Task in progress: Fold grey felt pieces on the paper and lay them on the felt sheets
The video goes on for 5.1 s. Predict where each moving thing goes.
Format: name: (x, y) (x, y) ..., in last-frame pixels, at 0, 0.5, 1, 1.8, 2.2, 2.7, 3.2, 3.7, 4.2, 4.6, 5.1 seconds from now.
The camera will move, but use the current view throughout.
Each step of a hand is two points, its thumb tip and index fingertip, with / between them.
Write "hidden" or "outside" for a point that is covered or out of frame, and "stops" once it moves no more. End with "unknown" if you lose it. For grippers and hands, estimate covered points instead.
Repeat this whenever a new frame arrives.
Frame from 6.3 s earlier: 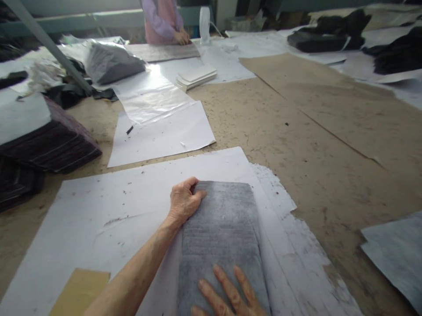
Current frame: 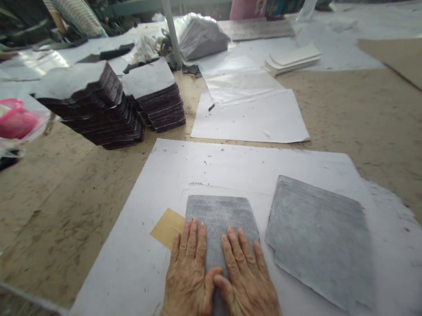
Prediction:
stack of grey felt pieces: (218, 255) (219, 260) (220, 258) (222, 260) (222, 260) (220, 260) (221, 263) (219, 265) stops
left hand: (211, 264)/(205, 232) (198, 225)/(199, 210) (191, 214)/(188, 218) (191, 220)/(194, 204) (193, 216)/(185, 220) (194, 215)/(182, 222) (193, 216)/(187, 219) (193, 240)/(193, 224) (193, 241)/(195, 224) (192, 239)/(191, 227) (191, 230)/(182, 245)
right hand: (220, 274)/(224, 244) (244, 228)/(240, 215) (243, 216)/(241, 219) (241, 217)/(239, 209) (242, 216)/(243, 211) (244, 216)/(252, 226) (247, 218)/(249, 219) (246, 238)/(244, 230) (246, 237)/(243, 229) (246, 238)/(247, 230) (245, 232)/(246, 237)

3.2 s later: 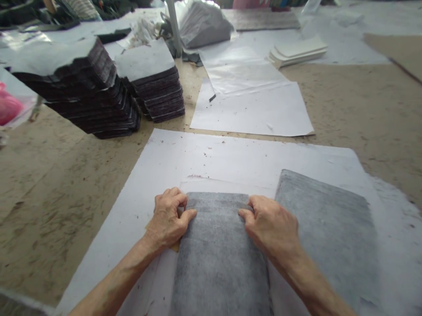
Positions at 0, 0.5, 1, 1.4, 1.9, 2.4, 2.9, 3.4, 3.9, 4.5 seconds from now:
stack of grey felt pieces: (221, 256) (219, 259) (220, 258) (219, 258) (220, 260) (221, 263) (221, 265) (222, 264) (222, 262) (222, 266)
left hand: (193, 209)/(186, 211) (192, 233)/(193, 216) (192, 234)/(194, 216) (191, 232)/(191, 220) (190, 223)/(180, 238) (191, 226)/(182, 238) (196, 243)/(195, 226) (190, 234)/(178, 248) (190, 236)/(177, 247) (189, 247)/(189, 228)
right hand: (248, 211)/(251, 212) (248, 232)/(246, 223) (247, 230)/(244, 222) (248, 231)/(249, 223) (247, 225)/(247, 230) (246, 227)/(249, 232) (245, 240)/(242, 224) (255, 238)/(263, 254) (253, 242)/(264, 258) (257, 248)/(253, 234)

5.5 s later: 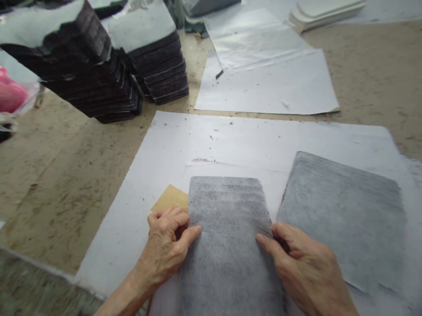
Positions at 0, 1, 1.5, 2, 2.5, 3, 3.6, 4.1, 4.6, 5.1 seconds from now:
stack of grey felt pieces: (229, 246) (228, 253) (229, 254) (231, 253) (228, 253) (228, 252) (231, 254) (231, 252) (231, 253) (228, 257)
left hand: (197, 224)/(186, 238) (194, 234)/(201, 224) (197, 235)/(187, 237) (194, 234)/(185, 244) (193, 237)/(184, 247) (190, 246)/(183, 230) (193, 247)/(185, 229) (186, 244)/(184, 253) (182, 245)/(182, 258) (184, 246)/(180, 254)
right hand: (267, 231)/(280, 254) (263, 244)/(259, 228) (262, 241)/(269, 247) (266, 241)/(270, 254) (268, 244)/(274, 261) (278, 268)/(282, 250) (279, 265)/(281, 244) (269, 259)/(273, 258) (264, 252)/(272, 261) (274, 255)/(278, 275)

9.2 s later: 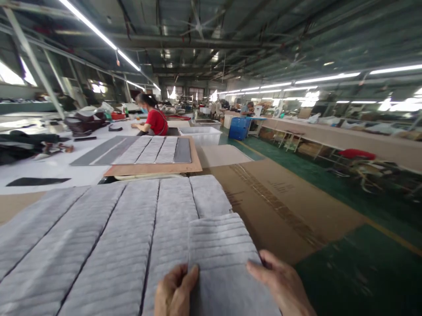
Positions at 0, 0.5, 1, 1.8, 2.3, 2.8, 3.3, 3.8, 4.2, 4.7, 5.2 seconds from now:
stack of grey felt pieces: (224, 272) (223, 223) (222, 223) (222, 225) (223, 223) (224, 224) (222, 223) (221, 227) stops
left hand: (197, 262)/(198, 282) (203, 209)/(204, 216) (199, 211)/(200, 218) (200, 211)/(199, 219) (202, 212)/(199, 215) (230, 233)/(218, 211) (205, 214)/(205, 205) (201, 208)/(197, 205) (198, 202)/(197, 207) (197, 201)/(196, 205) (217, 252)/(203, 223)
right hand: (250, 258)/(254, 269) (231, 207)/(236, 211) (229, 208)/(233, 212) (228, 207)/(232, 213) (229, 208)/(232, 212) (228, 207)/(233, 203) (227, 203)/(227, 196) (221, 201)/(224, 199) (223, 198)/(226, 201) (223, 198)/(227, 199) (222, 233)/(219, 213)

